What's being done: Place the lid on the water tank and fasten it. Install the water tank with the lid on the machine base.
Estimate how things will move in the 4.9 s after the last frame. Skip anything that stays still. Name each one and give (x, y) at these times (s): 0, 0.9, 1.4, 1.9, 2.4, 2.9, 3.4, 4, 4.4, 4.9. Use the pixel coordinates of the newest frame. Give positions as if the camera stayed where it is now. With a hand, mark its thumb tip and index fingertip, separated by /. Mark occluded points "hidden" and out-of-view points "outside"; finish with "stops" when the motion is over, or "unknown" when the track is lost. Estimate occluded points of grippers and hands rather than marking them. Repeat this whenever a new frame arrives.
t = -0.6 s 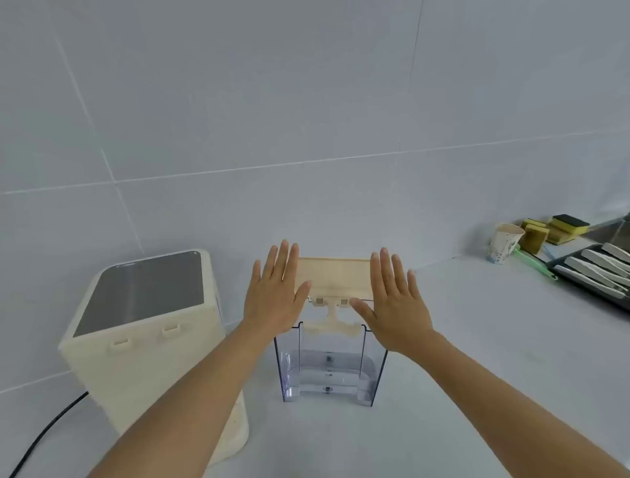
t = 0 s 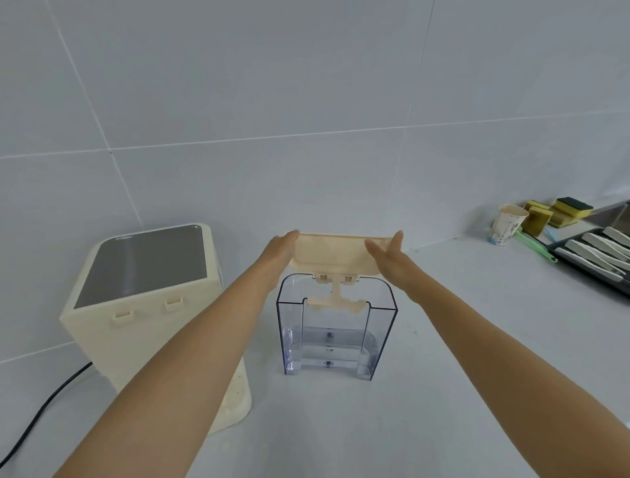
cream water tank lid: (336, 254) (337, 280) (335, 292) (334, 291) (332, 294) (325, 305) (325, 302) (318, 299) (308, 308) (300, 303)
clear plastic water tank: (333, 333) (333, 333) (332, 340) (333, 341) (334, 346) (319, 374) (311, 374) (309, 407) (312, 368) (297, 357)
left hand: (298, 232)/(290, 240) (292, 298)/(292, 274) (299, 323)/(297, 288) (324, 312)/(276, 300) (331, 286)/(274, 286) (323, 281)/(325, 278) (325, 293)/(303, 260) (330, 354)/(324, 330) (303, 338)/(299, 325) (265, 322)/(257, 286)
right hand: (365, 239)/(400, 230) (375, 305)/(394, 280) (372, 328)/(383, 301) (366, 274)/(383, 267) (357, 302)/(364, 309) (320, 329)/(345, 345) (340, 267)/(356, 261) (316, 267)/(318, 258) (334, 278)/(340, 289) (343, 299)/(353, 308)

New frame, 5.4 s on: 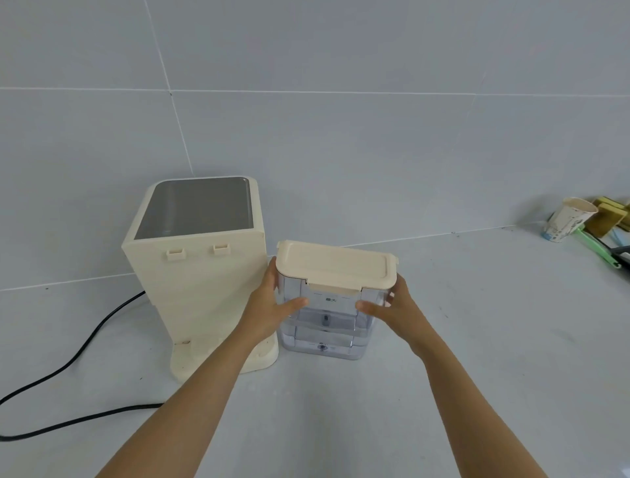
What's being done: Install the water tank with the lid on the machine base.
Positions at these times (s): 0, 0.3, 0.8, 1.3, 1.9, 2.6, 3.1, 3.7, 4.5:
cream water tank lid: (336, 266) (337, 267) (337, 269) (271, 247) (180, 204) (193, 208) (198, 232) (204, 245) (204, 256)
clear plastic water tank: (328, 319) (328, 319) (329, 324) (277, 320) (193, 291) (200, 289) (204, 307) (211, 315) (212, 322)
left hand: (308, 296)/(287, 255) (308, 315)/(300, 274) (309, 319)/(293, 276) (251, 322)/(230, 288) (148, 294)/(137, 247) (156, 286)/(141, 236) (162, 304)/(158, 260) (172, 314)/(164, 272) (176, 319)/(160, 280)
right hand: (356, 301)/(379, 267) (352, 324)/(374, 282) (356, 327)/(373, 276) (309, 313)/(323, 252) (218, 287)/(238, 219) (229, 280)/(245, 228) (233, 298)/(249, 245) (237, 307)/(252, 256) (238, 313)/(255, 263)

